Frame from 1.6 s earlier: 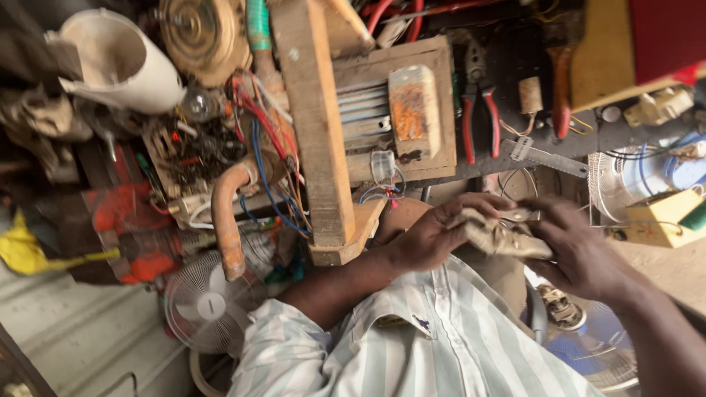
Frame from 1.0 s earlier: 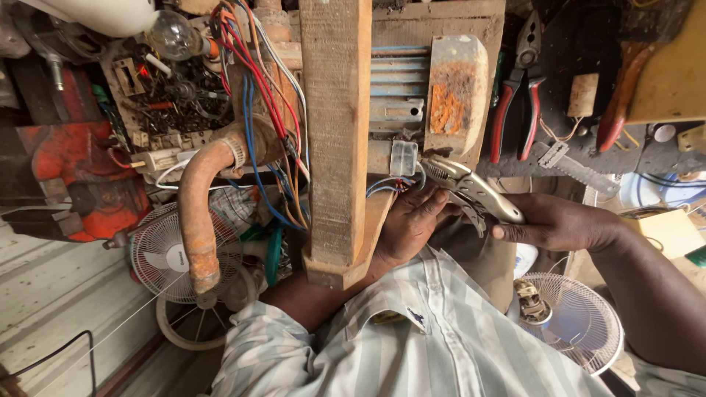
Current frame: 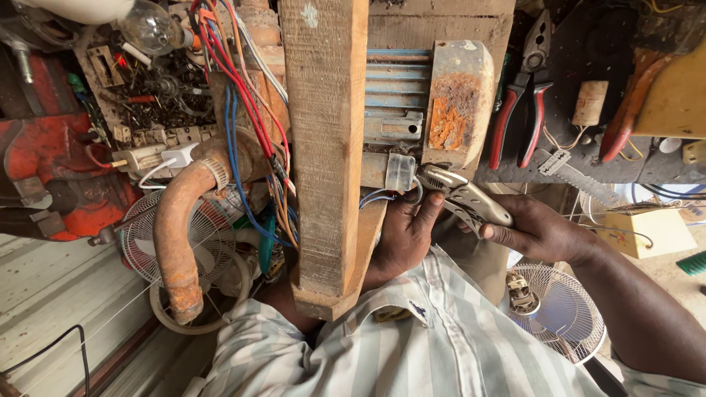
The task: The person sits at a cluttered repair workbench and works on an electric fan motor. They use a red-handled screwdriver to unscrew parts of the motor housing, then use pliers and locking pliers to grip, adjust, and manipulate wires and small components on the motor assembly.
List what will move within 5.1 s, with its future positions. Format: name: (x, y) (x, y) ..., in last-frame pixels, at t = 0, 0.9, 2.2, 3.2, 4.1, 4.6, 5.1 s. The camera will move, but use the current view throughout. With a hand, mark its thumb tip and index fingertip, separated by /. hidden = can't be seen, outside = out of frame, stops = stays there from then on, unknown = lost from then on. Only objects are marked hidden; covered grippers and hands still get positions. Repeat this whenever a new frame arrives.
silver locking pliers: (466, 198) (465, 200) (482, 206) (480, 208) (476, 209) (525, 226) (502, 233)
left hand: (437, 197)/(446, 194) (437, 198)/(446, 184) (447, 202)/(452, 199) (448, 201)/(453, 190) (447, 197)/(462, 184) (496, 224)/(516, 218) (473, 215)/(493, 210)
right hand: (482, 235)/(466, 219) (474, 237)/(477, 210) (493, 253)/(491, 238) (499, 248)/(488, 220) (488, 259)/(494, 246) (518, 275)/(520, 254) (504, 283)/(487, 276)

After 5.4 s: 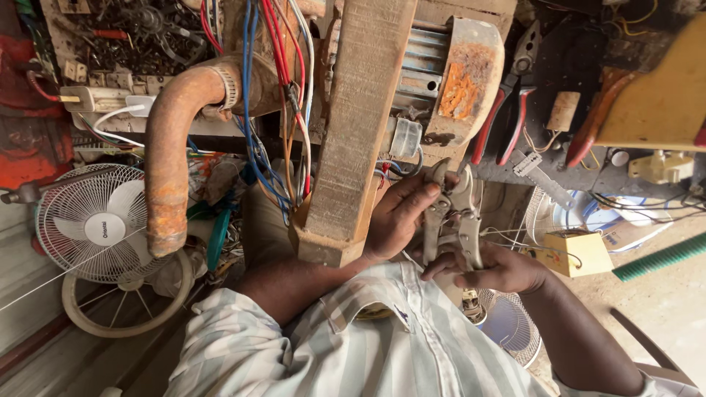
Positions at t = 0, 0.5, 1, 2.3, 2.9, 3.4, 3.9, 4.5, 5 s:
silver locking pliers: (452, 216) (453, 199) (457, 202) (454, 201) (455, 200) (461, 199) (464, 217) (553, 143) (556, 36)
left hand: (430, 191)/(451, 186) (415, 184)/(425, 172) (423, 183)/(422, 191) (426, 181)/(440, 181) (428, 184)/(440, 177) (435, 185)/(439, 198) (447, 207)/(456, 206) (442, 225)/(456, 208) (397, 237)/(413, 217)
right hand: (457, 283)/(424, 250) (472, 241)/(448, 224) (470, 230)/(450, 224) (451, 240)/(442, 235) (445, 251)/(443, 228) (443, 238)/(431, 214) (445, 249)/(452, 239) (522, 195)/(561, 160) (538, 84)/(546, 75)

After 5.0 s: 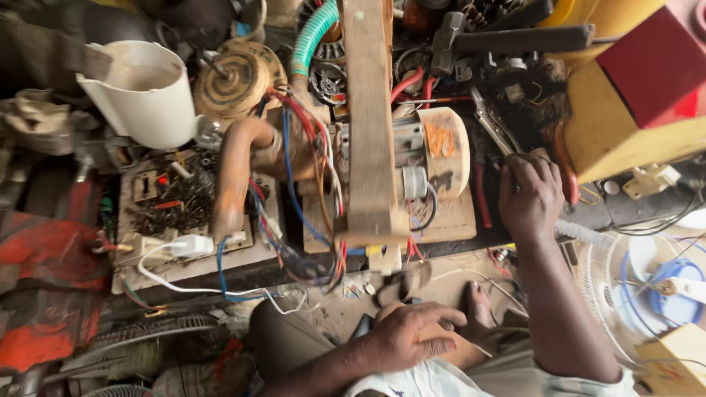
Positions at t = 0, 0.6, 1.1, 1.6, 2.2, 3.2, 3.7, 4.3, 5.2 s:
red and black handled pliers: (477, 176) (477, 176) (477, 176) (477, 176) (481, 176) (519, 171) (544, 168) (526, 149) (483, 229)
left hand: (456, 348)/(463, 318) outside (457, 217)/(448, 129) (425, 224)/(417, 165) (420, 177)/(410, 130) (423, 179)/(417, 147) (404, 168)/(393, 150) (420, 146)/(416, 120) (400, 121)/(417, 116)
right hand: (507, 164)/(509, 155) (509, 156)/(510, 153) (504, 166)/(509, 160) (499, 180)/(504, 174) (473, 213)/(490, 189) (514, 148)/(508, 151) (514, 143)/(504, 145) (520, 125)/(535, 86) (513, 283)/(591, 250)

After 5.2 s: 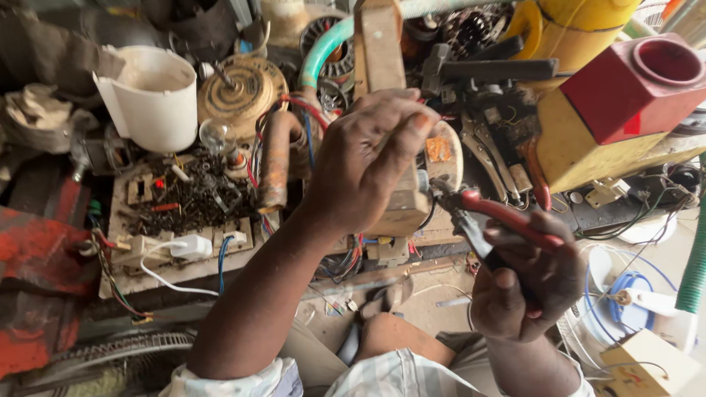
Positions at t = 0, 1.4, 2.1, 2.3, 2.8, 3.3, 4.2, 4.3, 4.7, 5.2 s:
red and black handled pliers: (485, 226) (474, 231) (471, 231) (470, 231) (468, 233) (446, 204) (508, 226) (496, 223) (481, 226) (473, 228)
left hand: (419, 124)/(428, 123) (424, 143)/(427, 139) (414, 152)/(426, 139) (411, 154)/(426, 142) (410, 153)/(426, 140) (406, 150)/(423, 140) (403, 137)/(418, 140) (402, 135)/(418, 138) (403, 136)/(416, 138) (405, 140)/(417, 144)
right hand: (510, 278)/(578, 243) (494, 289)/(561, 259) (488, 293)/(545, 287) (494, 293)/(544, 289) (499, 301)/(544, 292) (486, 298)/(489, 282) (574, 300)/(599, 264) (562, 315)/(592, 278) (528, 306)/(562, 284) (489, 304)/(531, 305)

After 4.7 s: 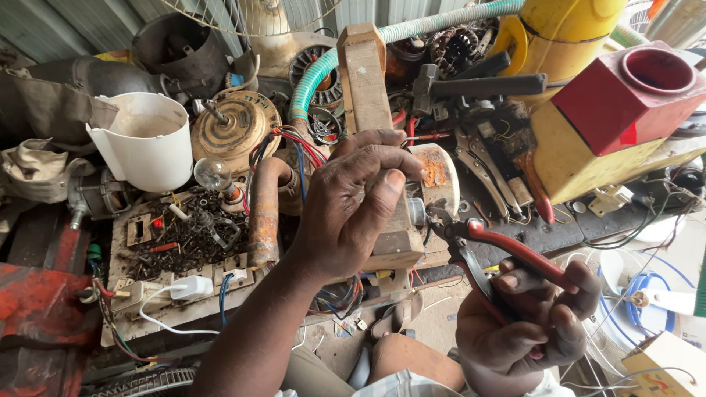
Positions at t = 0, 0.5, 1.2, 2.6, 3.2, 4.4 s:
red and black handled pliers: (485, 254) (477, 255) (468, 255) (458, 240) (534, 250) (476, 259)
right hand: (541, 337)/(575, 313) (500, 334)/(544, 335) (481, 319)/(564, 304) (530, 314)/(541, 299) (640, 306)/(662, 258) (507, 321)/(593, 313)

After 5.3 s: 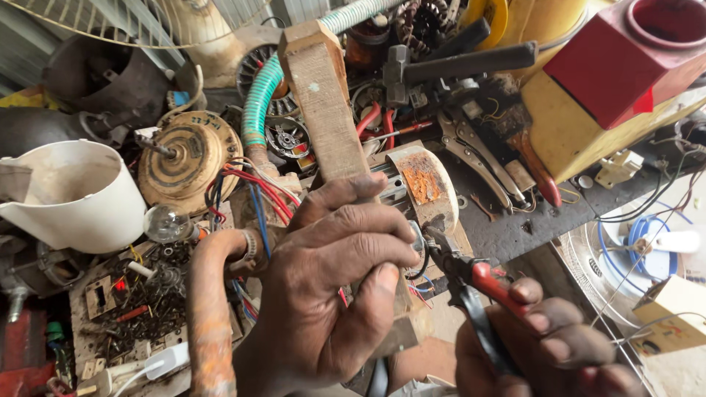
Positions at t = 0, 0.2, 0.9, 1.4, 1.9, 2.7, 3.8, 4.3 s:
red and black handled pliers: (480, 287) (482, 284) (459, 264) (581, 289) (671, 396) (585, 384) (535, 298) (539, 207)
left hand: (387, 269)/(409, 259) (381, 278)/(406, 269) (382, 269)/(409, 263) (360, 257)/(393, 249) outside outside outside/(432, 395) outside/(524, 376)
right hand: (524, 377)/(620, 371) (510, 361)/(589, 355) (487, 323)/(520, 332) (666, 375)/outside (651, 383)/(677, 365) (577, 390)/(581, 375) (576, 328)/(562, 305) (620, 319)/(617, 289)

